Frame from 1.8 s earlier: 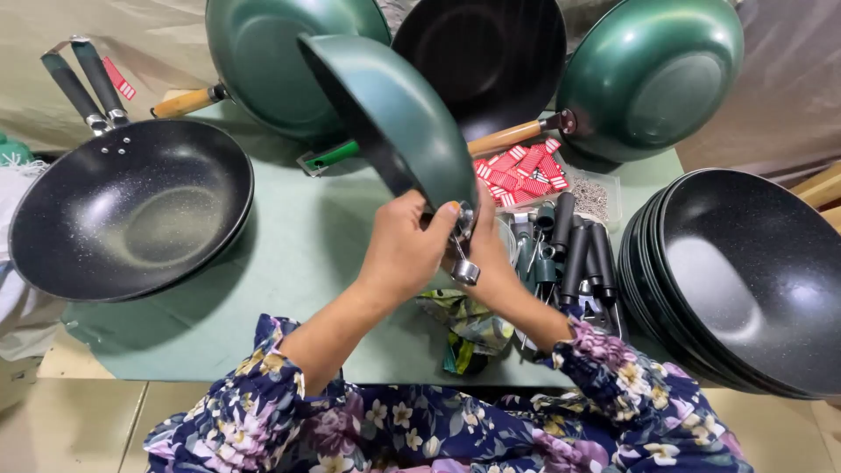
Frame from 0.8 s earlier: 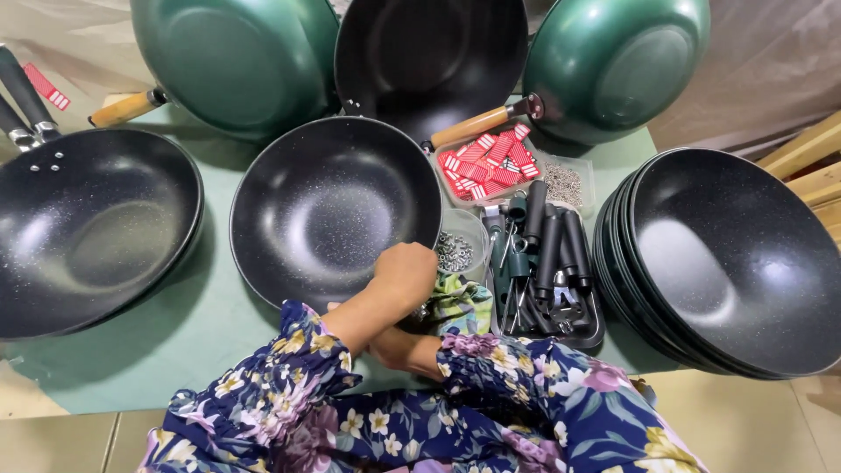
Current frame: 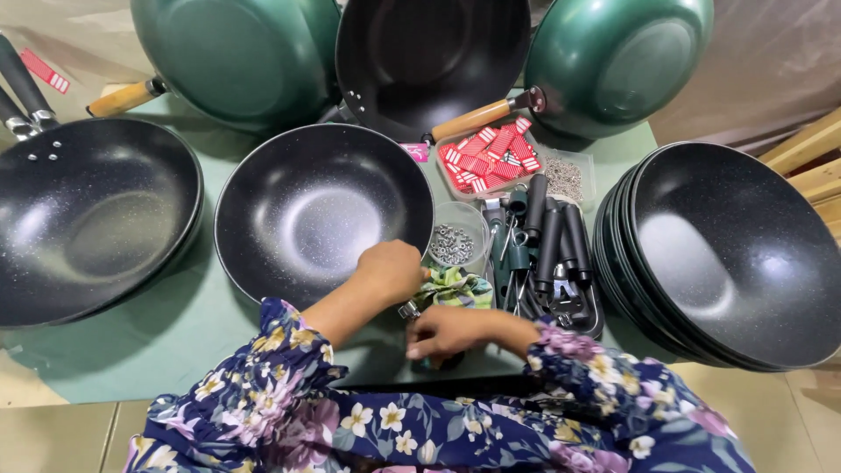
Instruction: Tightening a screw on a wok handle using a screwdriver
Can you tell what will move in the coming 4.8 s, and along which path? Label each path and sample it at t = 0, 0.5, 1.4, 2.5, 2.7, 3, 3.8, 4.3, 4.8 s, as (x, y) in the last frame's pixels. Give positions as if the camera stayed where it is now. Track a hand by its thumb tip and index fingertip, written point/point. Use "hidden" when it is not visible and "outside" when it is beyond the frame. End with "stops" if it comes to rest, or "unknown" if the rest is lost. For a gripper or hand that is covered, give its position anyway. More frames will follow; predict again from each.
yellow-handled screwdriver: hidden hidden hidden hidden hidden hidden hidden (497, 252) (471, 166)
left hand: (427, 269)/(404, 271) (496, 235)/(496, 235) (544, 273)/(539, 255) (415, 251)/(412, 254) (424, 224)/(420, 225) (418, 182)/(408, 185) (477, 277)/(473, 280) (489, 255)/(483, 253) (452, 195)/(457, 185)
right hand: (405, 355)/(415, 352) (526, 231)/(527, 236) (552, 248)/(536, 245) (423, 210)/(423, 188) (421, 187)/(418, 170) (458, 163)/(454, 151) (490, 233)/(489, 228) (497, 220)/(495, 215) (520, 114)/(519, 116)

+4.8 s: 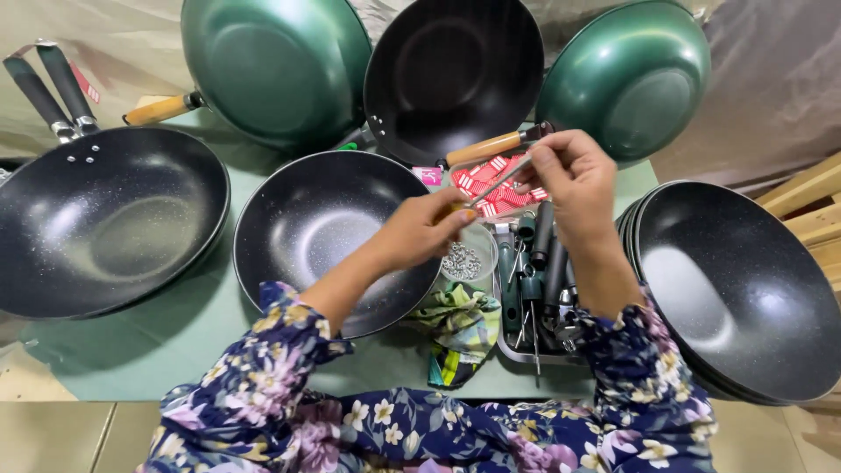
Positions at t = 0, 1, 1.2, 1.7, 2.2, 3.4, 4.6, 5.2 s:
yellow-handled screwdriver: (489, 191) (379, 222) stops
left hand: (469, 217)/(473, 208) (362, 234)/(368, 217) (365, 233)/(371, 218) (368, 234)/(373, 219) (376, 237)/(363, 234) (364, 226)/(359, 223) (368, 233)/(359, 219) (364, 233)/(360, 221)
right hand: (537, 146)/(535, 148) (437, 198)/(432, 195) stops

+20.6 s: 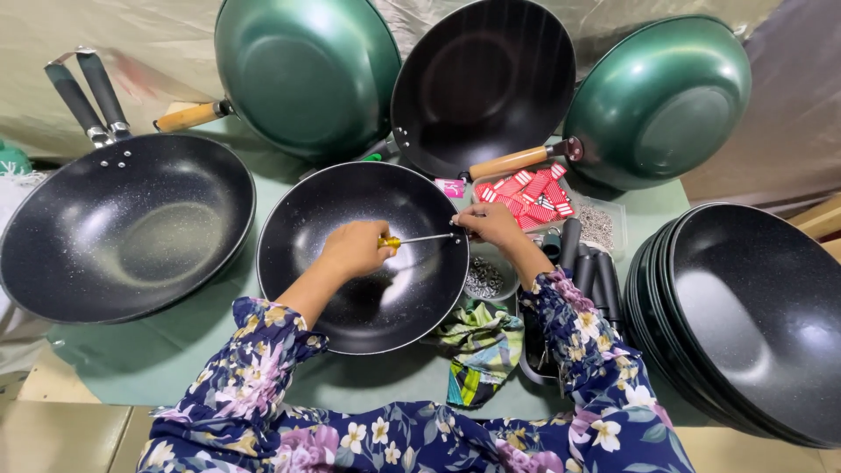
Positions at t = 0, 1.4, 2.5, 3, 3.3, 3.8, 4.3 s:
right hand: (454, 220)/(455, 219) (454, 219)/(455, 218) (453, 220)/(455, 218) (453, 220)/(454, 219) (454, 219)/(455, 218) (453, 220)/(456, 215) (489, 218)/(488, 208)

